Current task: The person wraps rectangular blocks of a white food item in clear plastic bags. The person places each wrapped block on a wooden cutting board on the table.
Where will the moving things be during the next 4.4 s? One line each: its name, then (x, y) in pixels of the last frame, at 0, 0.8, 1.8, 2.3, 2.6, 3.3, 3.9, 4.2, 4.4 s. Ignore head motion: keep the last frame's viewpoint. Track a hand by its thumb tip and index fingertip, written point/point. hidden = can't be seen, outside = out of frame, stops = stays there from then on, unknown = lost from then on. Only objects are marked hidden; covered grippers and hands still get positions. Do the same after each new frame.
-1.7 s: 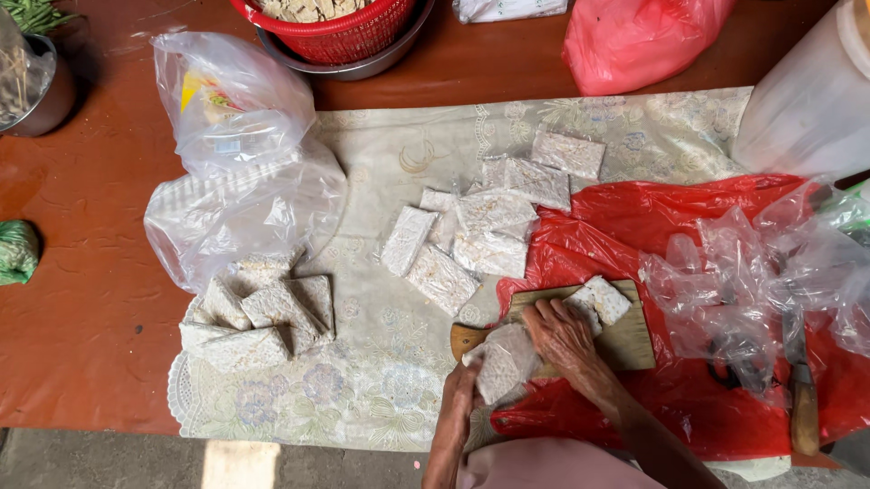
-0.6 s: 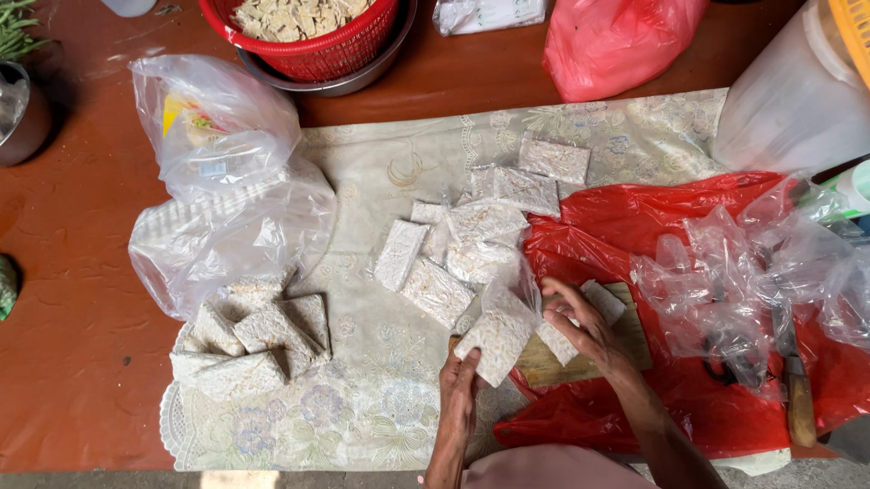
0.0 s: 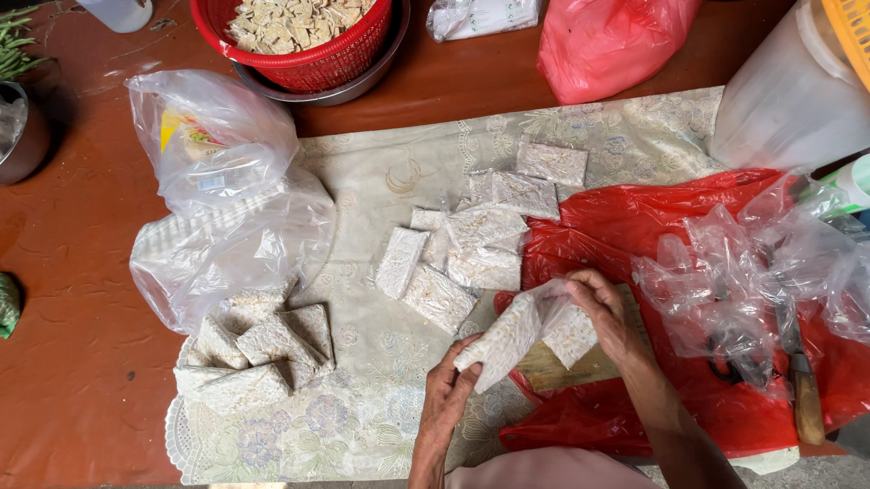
white tempeh block: (498, 345) (251, 332) (250, 342) stops
white tempeh block: (485, 228) (485, 228) (500, 247) (549, 306) (573, 326) (598, 345) (592, 349) (553, 347) (541, 338)
clear plastic wrapper: (546, 306) (674, 275) hidden hidden hidden hidden hidden hidden hidden
clear plastic wrapper: (485, 228) (485, 228) (505, 243) (557, 298) (588, 326) (612, 352) (603, 350) (568, 349) (558, 344)
left hand: (481, 365)/(480, 339) (278, 362)/(257, 338) (509, 277)/(498, 261) (537, 313)/(534, 292) (553, 328)/(557, 293) (588, 328)/(585, 295) (569, 328)/(574, 320) (535, 328)/(541, 313) (547, 332)/(522, 306)
right hand: (574, 281)/(564, 285) (688, 258)/(679, 241) (526, 314)/(519, 286) (584, 272)/(581, 262) (611, 293)/(598, 291) (614, 303)/(602, 306) (579, 303)/(573, 306) (554, 313)/(550, 315) (540, 314)/(539, 309)

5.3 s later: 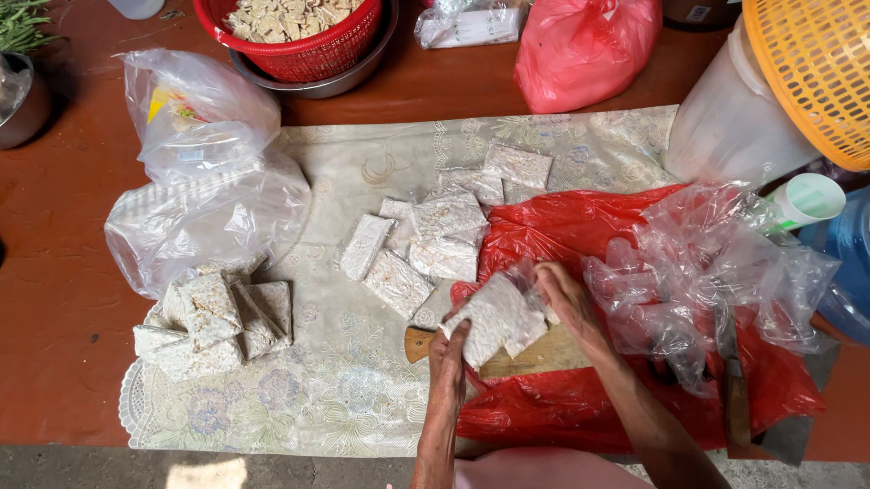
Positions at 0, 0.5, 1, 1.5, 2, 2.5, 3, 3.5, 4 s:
white tempeh block: (484, 321) (488, 310) (519, 327) (480, 310) (231, 258) (263, 278) stops
white tempeh block: (364, 246) (364, 246) (364, 246) (364, 246) (364, 246) (372, 239) (381, 250) (394, 260) (483, 310)
clear plastic wrapper: (511, 302) (514, 281) (543, 316) (626, 249) (692, 232) hidden hidden hidden hidden
clear plastic wrapper: (364, 246) (364, 246) (364, 246) (364, 246) (364, 246) (372, 239) (381, 250) (394, 260) (483, 310)
left hand: (468, 322)/(469, 305) (469, 321)/(467, 301) (508, 343)/(504, 312) (456, 329)/(452, 306) (274, 291)/(262, 271) (367, 251)/(351, 251) (377, 264)/(352, 246) (414, 294)/(389, 278) (476, 313)/(461, 285)
right hand: (538, 272)/(530, 275) (538, 299)/(537, 298) (552, 287)/(549, 285) (668, 228)/(669, 223) (694, 261)/(693, 241) (734, 255)/(740, 231) (503, 277)/(493, 266) (408, 264)/(420, 223) (505, 302)/(494, 269)

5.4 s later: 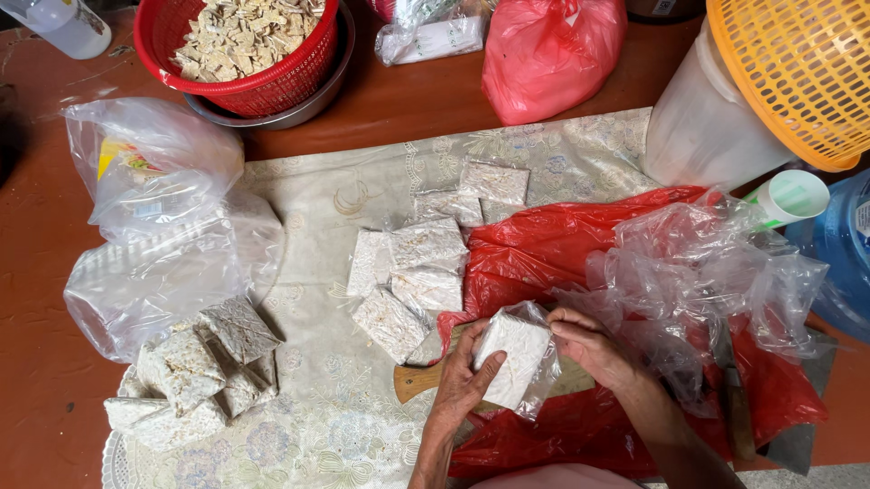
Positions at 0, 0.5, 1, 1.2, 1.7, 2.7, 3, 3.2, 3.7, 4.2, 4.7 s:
white tempeh block: (511, 359) (532, 365) (517, 364) (503, 377) (475, 409) (480, 341) (458, 356) (248, 367) (148, 363) (149, 373) (149, 373)
white tempeh block in clear plastic: (493, 182) (493, 182) (493, 182) (493, 182) (493, 182) (493, 182) (493, 182) (493, 182) (493, 184) (472, 241) (488, 321)
clear plastic wrapper: (523, 360) (535, 373) (521, 371) (509, 381) (484, 395) (530, 278) (654, 223) (674, 236) (674, 236) hidden hidden
left hand: (505, 354)/(493, 323) (520, 357)/(520, 332) (498, 346)/(507, 340) (480, 352)/(486, 344) (448, 413)/(459, 403) (462, 363)/(462, 340) (437, 377)/(432, 353) (281, 401)/(248, 388) (194, 370)/(150, 369) (462, 274)/(454, 268) (491, 309)/(483, 291)
right hand: (552, 322)/(544, 327) (558, 324)/(538, 315) (515, 331)/(508, 335) (501, 354)/(498, 343) (498, 345)/(494, 344) (567, 288)/(559, 292) (688, 231)/(692, 218) (724, 234)/(726, 201) (500, 210)/(497, 174) (486, 268)/(482, 225) (503, 282)/(499, 262)

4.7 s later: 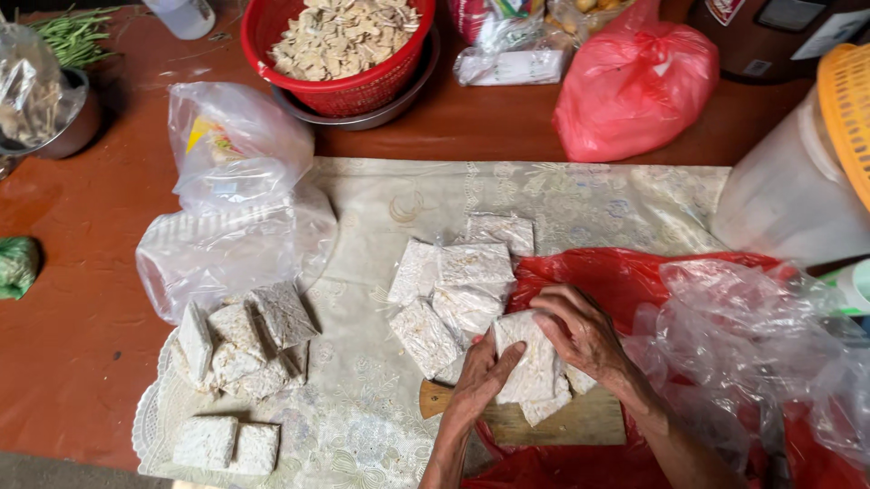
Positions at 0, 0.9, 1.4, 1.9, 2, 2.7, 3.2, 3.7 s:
white tempeh block in clear plastic: (525, 356) (542, 377) (538, 397) (542, 415) (552, 433) (548, 422) (552, 430) (509, 440)
left hand: (525, 342)/(518, 322) (531, 370)/(534, 345) (529, 386)/(537, 361) (539, 394)/(542, 363) (548, 409)/(553, 379) (546, 399)/(544, 366) (540, 423)/(545, 396) (490, 428)/(502, 409)
right hand: (542, 317)/(541, 297) (584, 341)/(574, 346) (580, 372)/(562, 351) (559, 365)/(556, 362) (561, 359)/(559, 357) (582, 377)/(582, 370) (564, 383)/(557, 383) (531, 434)/(527, 434)

